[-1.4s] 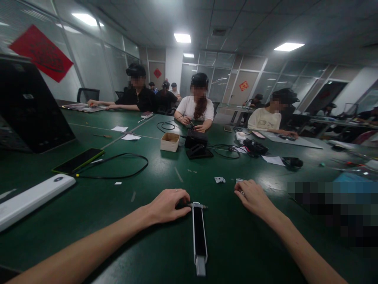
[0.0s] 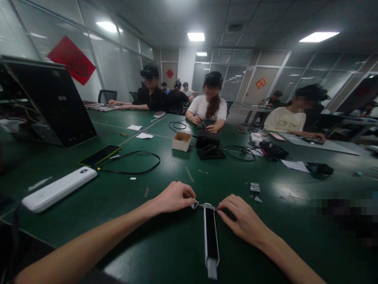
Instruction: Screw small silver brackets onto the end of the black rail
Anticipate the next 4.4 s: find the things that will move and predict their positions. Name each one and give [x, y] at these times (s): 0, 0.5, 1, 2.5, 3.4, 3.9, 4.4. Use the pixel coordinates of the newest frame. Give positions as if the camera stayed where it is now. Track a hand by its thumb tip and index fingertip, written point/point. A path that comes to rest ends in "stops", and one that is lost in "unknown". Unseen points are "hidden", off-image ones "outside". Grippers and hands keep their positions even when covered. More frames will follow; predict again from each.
small silver bracket: [255, 187] [255, 187] [255, 187] [250, 184] [221, 206] [221, 208] [222, 209]
right hand: [221, 211]/[217, 212] [221, 211]/[220, 211] [221, 213]/[220, 212] [253, 183]/[253, 183] [222, 205]/[216, 206] stops

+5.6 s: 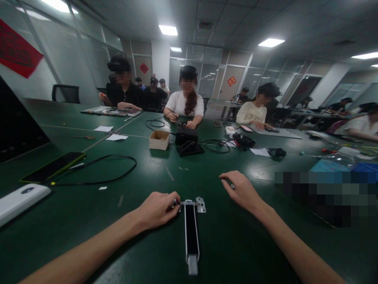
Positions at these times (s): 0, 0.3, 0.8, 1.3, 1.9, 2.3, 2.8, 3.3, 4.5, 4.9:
right hand: [224, 182]/[219, 179] [230, 185]/[227, 184] [215, 194]/[213, 194] [201, 204]/[198, 202] [202, 205]/[198, 203] [200, 205]/[197, 203] [222, 184]/[221, 179] [229, 185]/[225, 185] [236, 181]/[231, 179] [231, 187]/[230, 189]

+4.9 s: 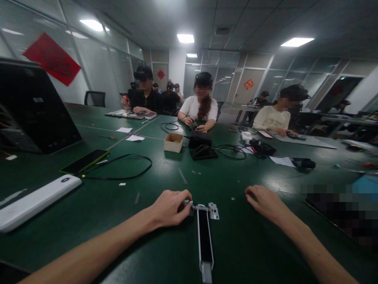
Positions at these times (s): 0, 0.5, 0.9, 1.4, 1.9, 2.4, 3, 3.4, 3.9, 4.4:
tiny silver nut: hidden [252, 201] [252, 201] [252, 201] [252, 201] [247, 196] [243, 193] hidden hidden hidden
left hand: [190, 205]/[191, 203] [200, 215]/[198, 209] [198, 212]/[199, 211] [187, 210]/[192, 211] [191, 210]/[195, 207] [191, 209]/[197, 204] [190, 208]/[195, 203] [191, 208]/[193, 207] stops
right hand: [248, 196]/[246, 198] [213, 208]/[209, 209] [209, 215]/[204, 213] [216, 210]/[213, 213] [216, 211]/[213, 213] [223, 205]/[220, 205] [244, 195]/[241, 196] [217, 213]/[215, 211] stops

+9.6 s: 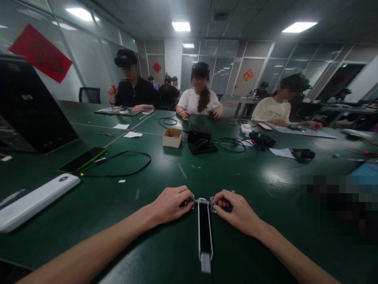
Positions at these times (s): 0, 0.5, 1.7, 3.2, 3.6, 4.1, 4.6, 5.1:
right hand: [215, 207]/[214, 205] [215, 206]/[213, 206] [215, 208]/[213, 206] [216, 206]/[214, 203] [216, 204]/[214, 202] [216, 205]/[214, 202] [229, 188]/[226, 182] [232, 190]/[226, 188]

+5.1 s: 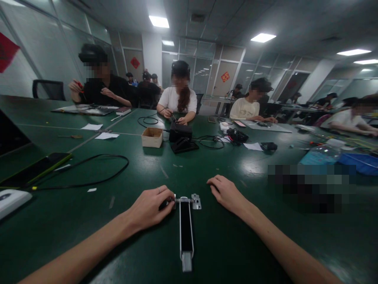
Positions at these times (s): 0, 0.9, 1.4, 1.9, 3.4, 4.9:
black rail with silver edges: [186, 229] [186, 231] [188, 229] [188, 229] [188, 228] [198, 218]
tiny silver nut: [209, 184] [185, 206] hidden hidden hidden hidden
left hand: [172, 202]/[174, 200] [182, 210]/[184, 208] [168, 204]/[171, 201] [171, 206]/[172, 202] [172, 204]/[172, 201] [170, 197]/[171, 197]
right hand: [212, 186]/[206, 184] [187, 209]/[186, 206] [199, 201]/[198, 201] [198, 203]/[196, 204] [199, 201]/[195, 202] [187, 222]/[188, 218]

